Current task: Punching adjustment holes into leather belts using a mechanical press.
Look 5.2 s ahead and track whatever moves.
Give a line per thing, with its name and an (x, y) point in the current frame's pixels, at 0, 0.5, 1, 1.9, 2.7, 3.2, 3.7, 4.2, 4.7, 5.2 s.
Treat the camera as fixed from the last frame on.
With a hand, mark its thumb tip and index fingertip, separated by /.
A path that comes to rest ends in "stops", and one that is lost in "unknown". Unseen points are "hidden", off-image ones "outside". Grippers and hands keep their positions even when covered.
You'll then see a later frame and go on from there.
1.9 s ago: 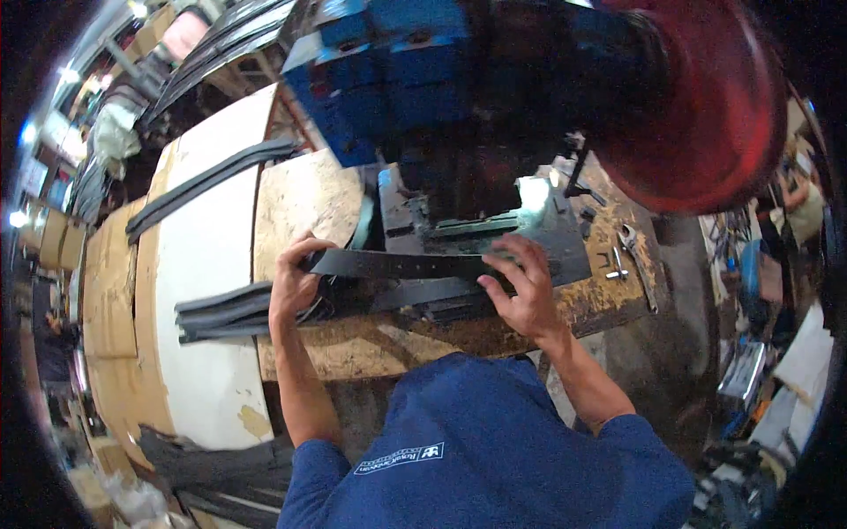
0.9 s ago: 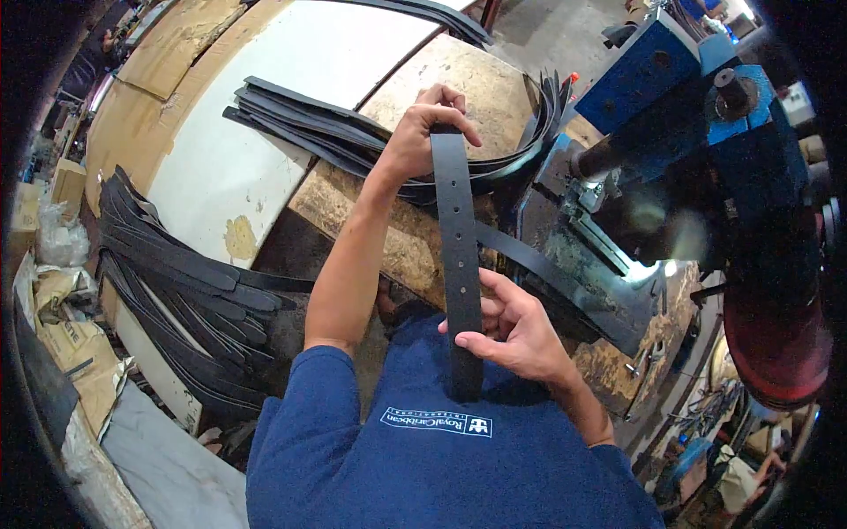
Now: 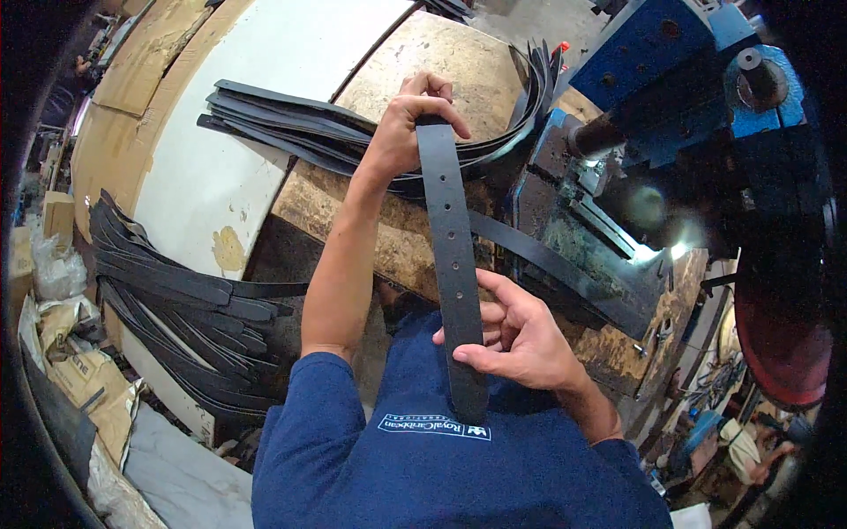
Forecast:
black leather belt: (441, 179) (444, 178) (455, 175) (523, 199) (555, 301) (534, 300) (508, 286) (509, 280) (531, 264) (560, 290)
left hand: (456, 146)/(464, 132) (456, 143)/(461, 135) (467, 142)/(473, 131) (504, 167)/(532, 148) (531, 287)/(535, 280) (511, 280)/(523, 279) (486, 237)/(490, 229) (492, 231)/(493, 226) (528, 201)/(557, 174) (536, 280)/(560, 255)
right hand: (457, 355)/(456, 273) (458, 347)/(453, 271) (475, 329)/(476, 277) (512, 335)/(515, 280) (639, 333)/(609, 344) (650, 335)/(610, 328) (545, 399)/(527, 389) (548, 400)/(514, 393) (638, 357)/(582, 375) (625, 354)/(638, 340)

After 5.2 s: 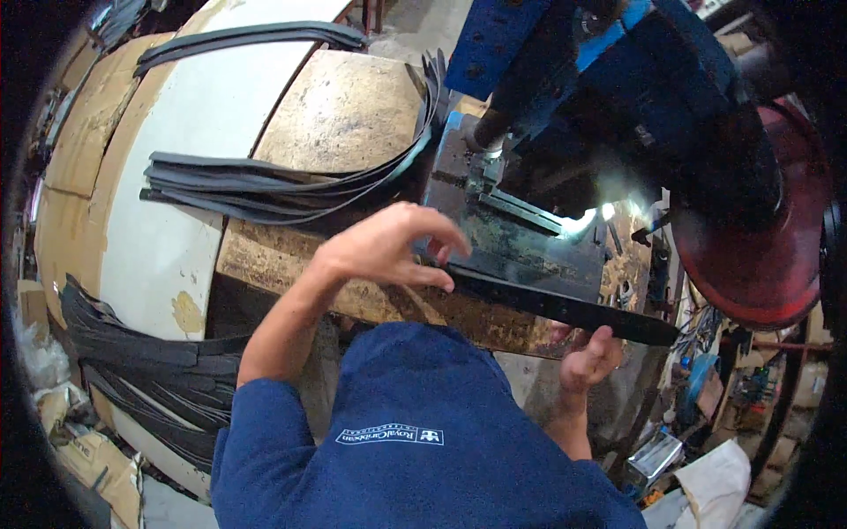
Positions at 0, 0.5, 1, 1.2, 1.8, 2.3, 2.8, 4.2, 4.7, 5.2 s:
black leather belt: (479, 284) (384, 155) (430, 249) (434, 248) (452, 177) (457, 178) (459, 175) (458, 178) (458, 175) (368, 155)
left hand: (446, 280)/(465, 251) (411, 139)/(418, 140) (444, 143)/(439, 111) (453, 195)/(461, 173) (447, 186)/(450, 166) (454, 185)/(460, 166) (451, 186)/(457, 167) (450, 187)/(456, 169) (454, 184)/(460, 164) (315, 135)/(344, 148)
right hand: (569, 330)/(583, 313) (497, 272)/(534, 217) (533, 302)/(550, 276) (534, 296)/(550, 276) (565, 238)/(571, 226) (573, 243)/(576, 231) (472, 223)/(503, 198) (544, 236)/(567, 229) (485, 263)/(487, 258) (452, 277)/(453, 273)

